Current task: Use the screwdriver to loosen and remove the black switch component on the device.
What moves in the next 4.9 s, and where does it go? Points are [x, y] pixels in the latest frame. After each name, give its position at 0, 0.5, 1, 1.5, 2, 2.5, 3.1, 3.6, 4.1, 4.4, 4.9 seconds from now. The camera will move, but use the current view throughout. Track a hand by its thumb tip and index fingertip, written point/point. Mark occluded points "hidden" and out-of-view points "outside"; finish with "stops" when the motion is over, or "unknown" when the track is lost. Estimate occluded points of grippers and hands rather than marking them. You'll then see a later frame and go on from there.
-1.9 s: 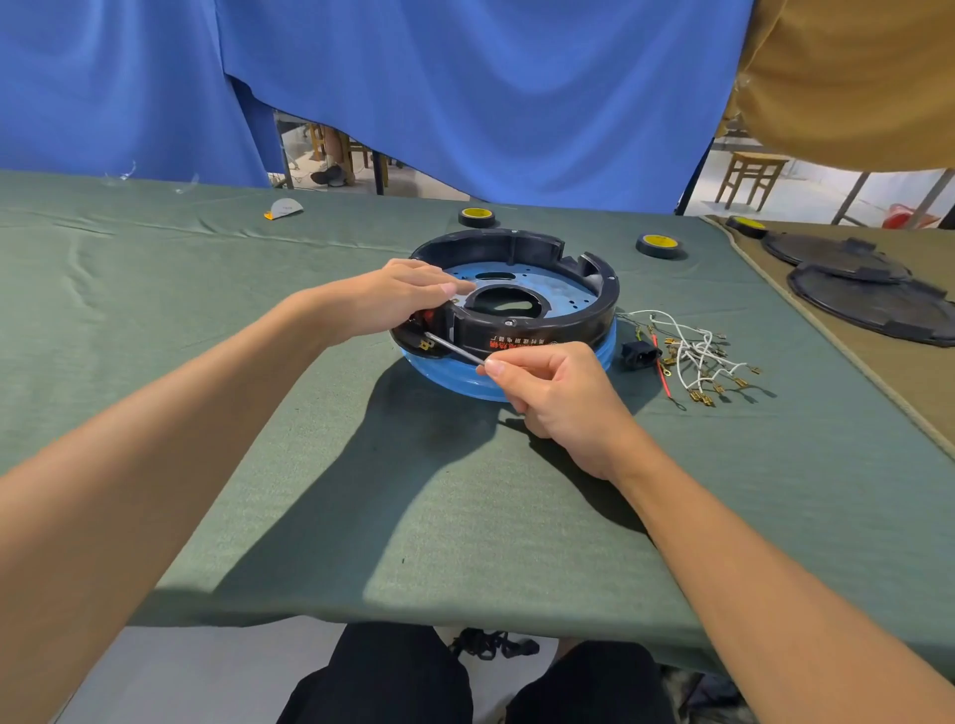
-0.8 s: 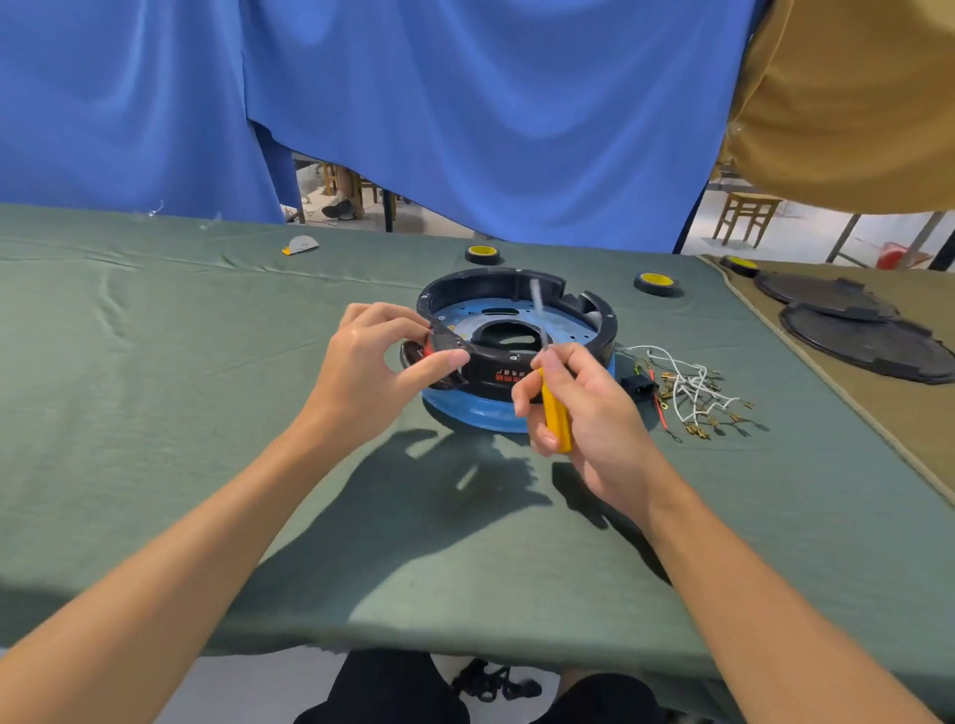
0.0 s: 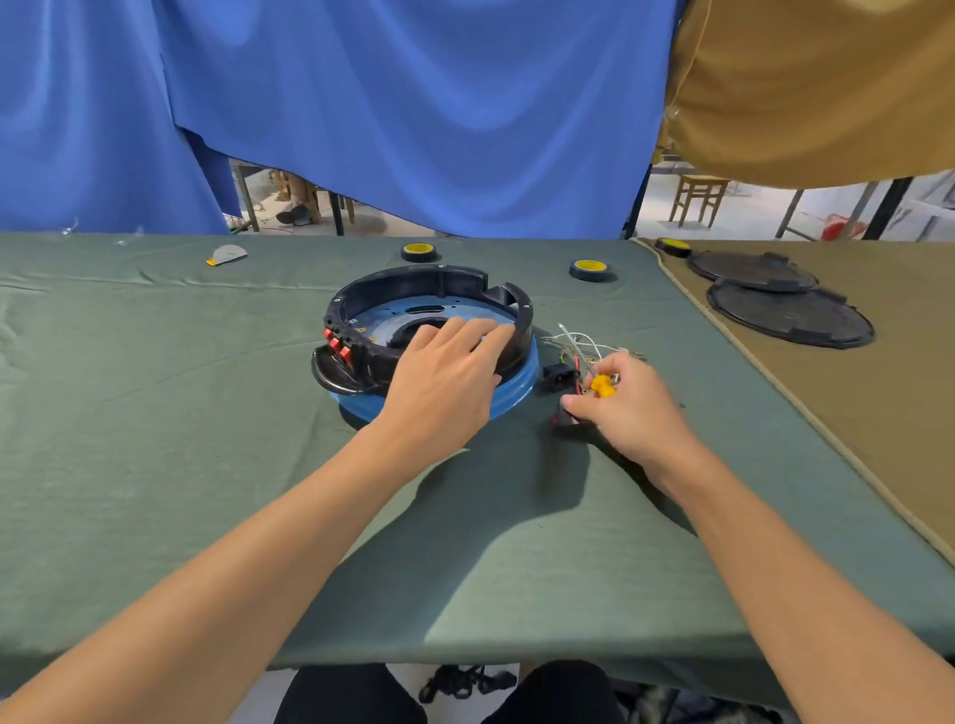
round black and blue appliance base: [430, 340] [429, 344] [432, 346] [454, 364] [460, 369] [462, 369] [455, 365] [438, 353] [432, 345] [445, 341] [446, 342]
yellow-handled screwdriver: [597, 381] [581, 369] [478, 317] [452, 355] [449, 326] [453, 331] [448, 326] [466, 292] [493, 307] [426, 374] [416, 380]
left hand: [493, 380]/[499, 336] [451, 367]/[431, 324] [378, 373]/[351, 312] [376, 334]/[384, 313] [347, 313]/[386, 312] [350, 316]/[382, 302] [348, 317]/[374, 311] [332, 317]/[357, 302] [347, 325]/[359, 318] [346, 320]/[377, 320] [352, 322]/[380, 326]
right hand: [559, 400]/[584, 388] [553, 367]/[572, 368] [464, 314]/[458, 310] [431, 365]/[424, 374] [428, 327]/[420, 332] [436, 332]/[430, 342] [431, 326]/[405, 326] [474, 292]/[471, 299] [497, 308]/[495, 294] [418, 364]/[436, 373] [412, 377]/[439, 396]

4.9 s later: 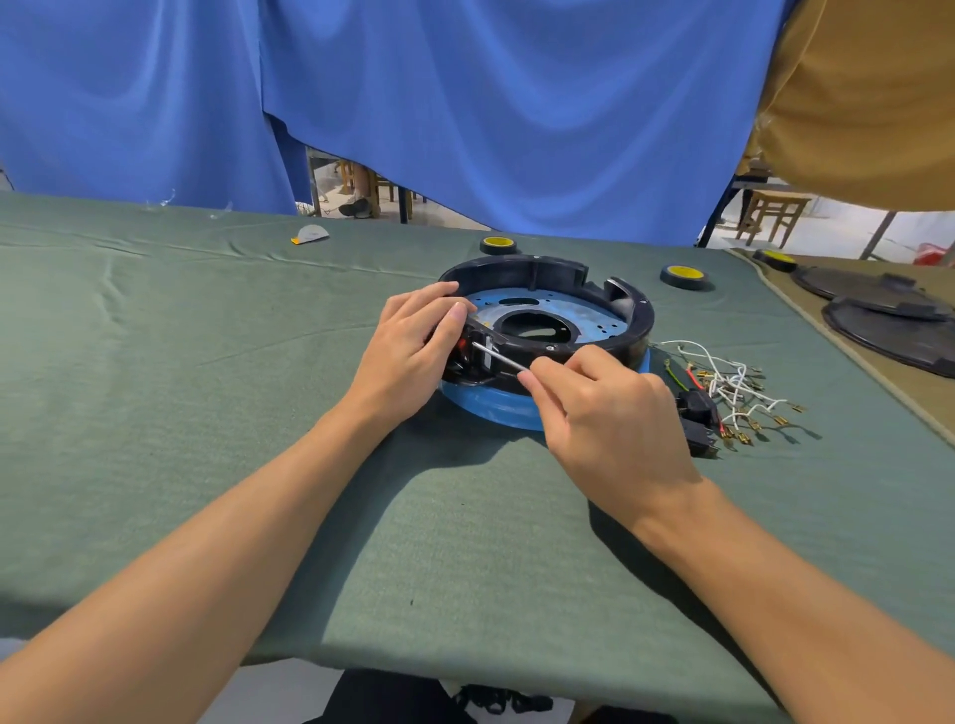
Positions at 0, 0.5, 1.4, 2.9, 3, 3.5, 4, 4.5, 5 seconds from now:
round black and blue appliance base: [542, 337] [543, 336] [536, 334] [521, 325] [518, 325] [516, 325] [508, 316] [499, 313] [483, 319]
yellow-handled screwdriver: [528, 372] [511, 388] [526, 378] [538, 372] [548, 375] [553, 369] [551, 359] [581, 366] [600, 370]
left hand: [454, 305]/[479, 312] [454, 304]/[480, 317] [457, 304]/[481, 315] [452, 305]/[473, 311] [451, 306]/[471, 311] [450, 305]/[471, 309] [452, 307]/[468, 304] [456, 316]/[462, 301] [511, 311]/[508, 306]
right hand: [527, 368]/[549, 392] [511, 389]/[531, 413] [529, 369]/[529, 393] [536, 366]/[545, 392] [538, 367]/[544, 388] [542, 351]/[545, 375] [547, 341]/[559, 372] [569, 339]/[581, 378] [588, 349]/[592, 376]

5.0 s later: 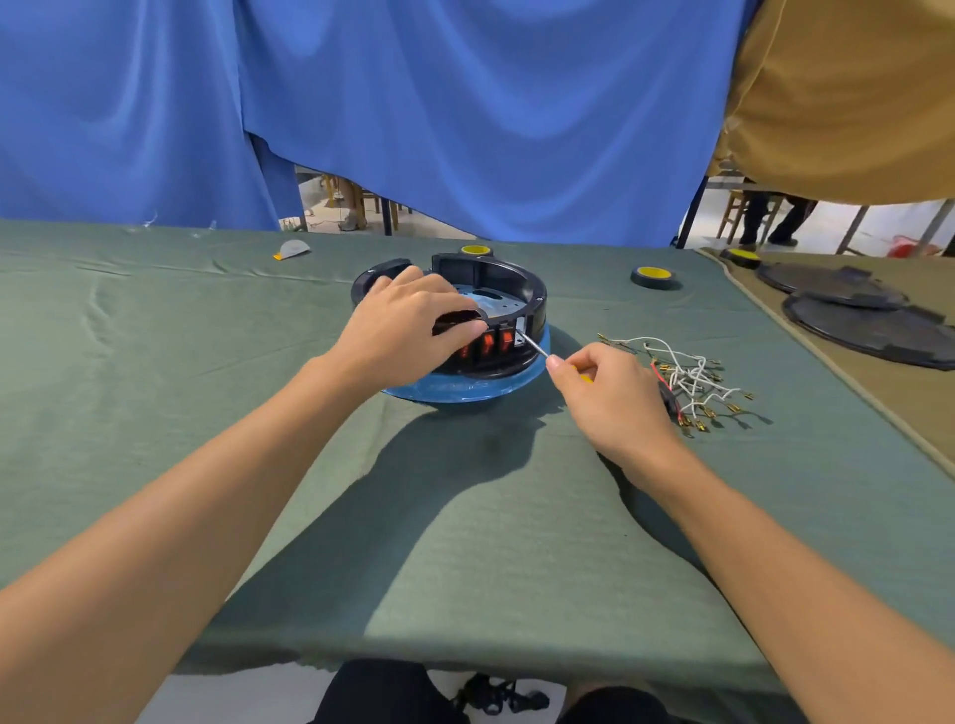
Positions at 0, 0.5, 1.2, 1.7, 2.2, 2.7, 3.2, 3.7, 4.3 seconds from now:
round black and blue appliance base: [454, 324] [447, 328] [445, 325] [446, 319] [449, 320] [448, 321] [447, 320] [446, 323] [436, 332]
yellow-handled screwdriver: [564, 367] [558, 372] [535, 290] [522, 278] [522, 267] [512, 307] [507, 323] [543, 383] [523, 381]
left hand: [479, 316]/[478, 311] [493, 315]/[493, 320] [496, 317]/[496, 318] [494, 312]/[500, 312] [490, 309]/[489, 316] [490, 310]/[480, 320] [489, 310]/[477, 325] [497, 317]/[498, 310] [507, 319]/[506, 323]
right hand: [552, 348]/[558, 374] [545, 358]/[552, 379] [536, 282]/[537, 283] [525, 272]/[522, 273] [526, 274]/[525, 276] [510, 301]/[515, 299] [517, 306]/[531, 307] [545, 368]/[537, 389] [522, 406]/[512, 393]

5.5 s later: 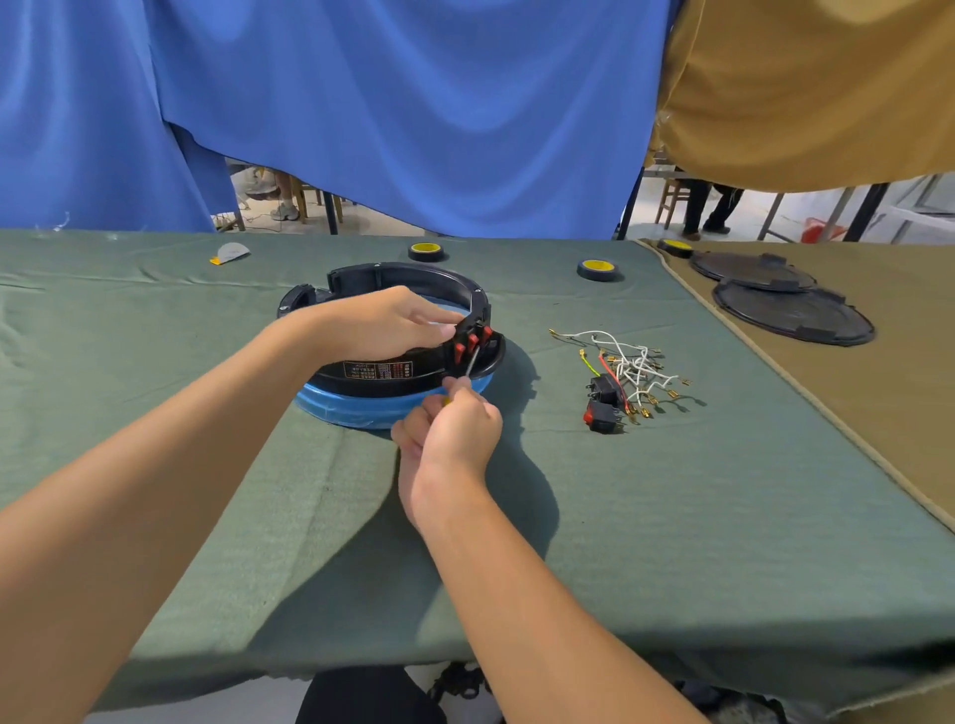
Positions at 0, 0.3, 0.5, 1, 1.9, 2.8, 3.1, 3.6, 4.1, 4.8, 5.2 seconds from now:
yellow-handled screwdriver: [460, 385] [463, 375] [453, 371] [457, 363] [472, 361] [511, 361] [510, 329] [494, 302] [597, 335] [486, 298] [473, 312]
black switch with red rocker: [485, 331] [485, 331] [485, 331] [485, 331] [485, 331] [485, 331] [483, 328] [480, 312] [586, 375] hidden hidden
left hand: [451, 330]/[470, 321] [478, 326]/[438, 353] [474, 329]/[452, 356] [472, 328]/[452, 351] [469, 330]/[457, 341] [468, 330]/[459, 322] [468, 329]/[460, 324] [467, 329]/[458, 322] [475, 334]/[446, 311] [487, 349]/[437, 311] [421, 338]/[395, 321]
right hand: [448, 394]/[439, 386] [453, 384]/[436, 379] [454, 369]/[433, 376] [446, 366]/[421, 379] [466, 377]/[456, 380] [508, 359]/[481, 375] [506, 321]/[489, 342] [475, 317]/[483, 300] [577, 354]/[575, 350] [499, 322]/[457, 298] [488, 330]/[449, 326]

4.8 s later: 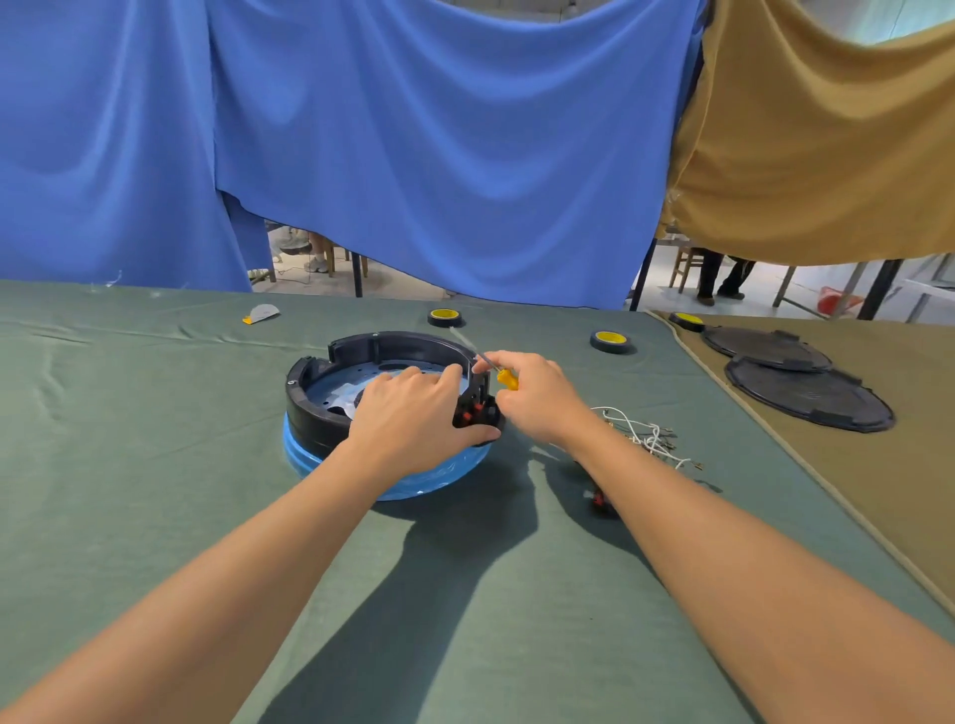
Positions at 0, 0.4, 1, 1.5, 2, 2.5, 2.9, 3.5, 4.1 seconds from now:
round black and blue appliance base: [388, 412] [403, 408] [438, 422] [469, 435] stops
yellow-handled screwdriver: [500, 373] [486, 387] [459, 405] [473, 387] [460, 396] [469, 399] [461, 397] [457, 401] [438, 396]
left hand: [499, 423]/[453, 383] [436, 412]/[412, 391] [361, 365]/[352, 397] [391, 368]/[404, 374] [382, 361]/[409, 383] [383, 365]/[407, 387] [384, 371]/[409, 387] stops
right hand: [512, 397]/[473, 372] [500, 406]/[463, 400] [445, 430]/[423, 414] [456, 392]/[458, 396] [458, 388]/[437, 388] [466, 393]/[446, 401] [455, 394]/[432, 393] [461, 398]/[419, 404] [444, 388]/[416, 391]

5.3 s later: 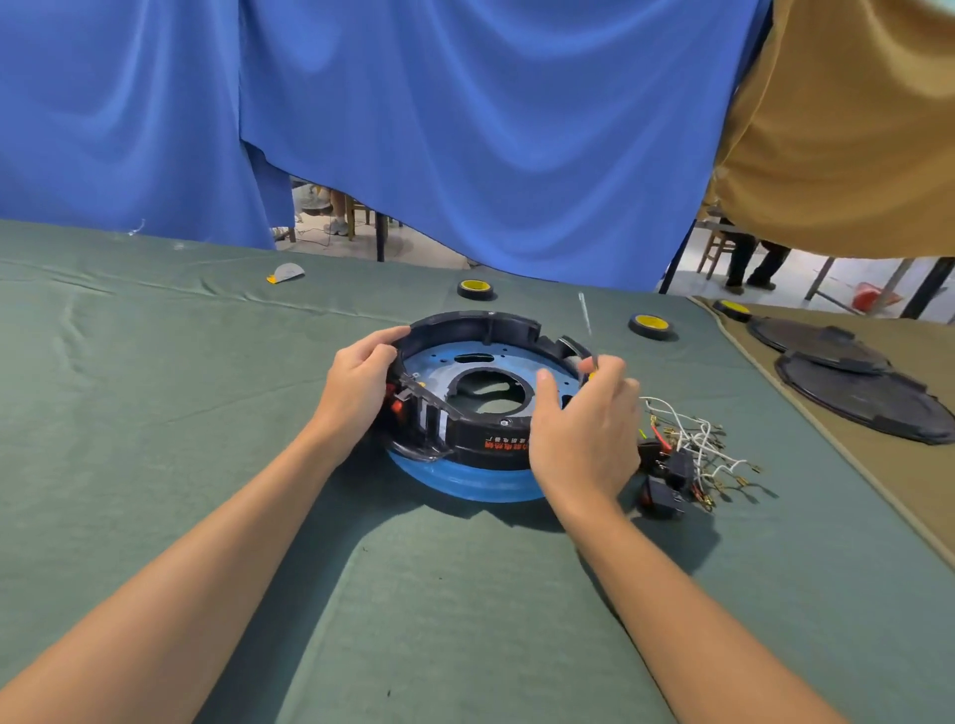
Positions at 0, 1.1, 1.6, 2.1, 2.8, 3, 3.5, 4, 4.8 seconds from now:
round black and blue appliance base: [486, 405] [491, 393] [490, 392] [488, 392] [489, 395] [486, 392] [478, 384] stops
yellow-handled screwdriver: [592, 346] [516, 440] [510, 440] [532, 446] [538, 441] [541, 434] [542, 421] [619, 459] [581, 399]
black switch with red rocker: [398, 406] [398, 406] [398, 406] [398, 406] [398, 406] [398, 406] [398, 406] [398, 406] [544, 426]
left hand: [383, 353]/[412, 329] [402, 364]/[431, 368] [405, 362]/[431, 363] [405, 364]/[433, 364] [406, 367]/[433, 369] [406, 367]/[432, 370] [410, 366]/[425, 374] [413, 363]/[427, 367] [402, 365]/[422, 366]
right hand: [548, 367]/[584, 368] [530, 426]/[555, 459] [520, 429]/[543, 460] [516, 434]/[548, 427] [600, 359]/[581, 435] [608, 354]/[590, 422] [595, 341]/[578, 401] [593, 461]/[638, 493] [543, 413]/[585, 453]

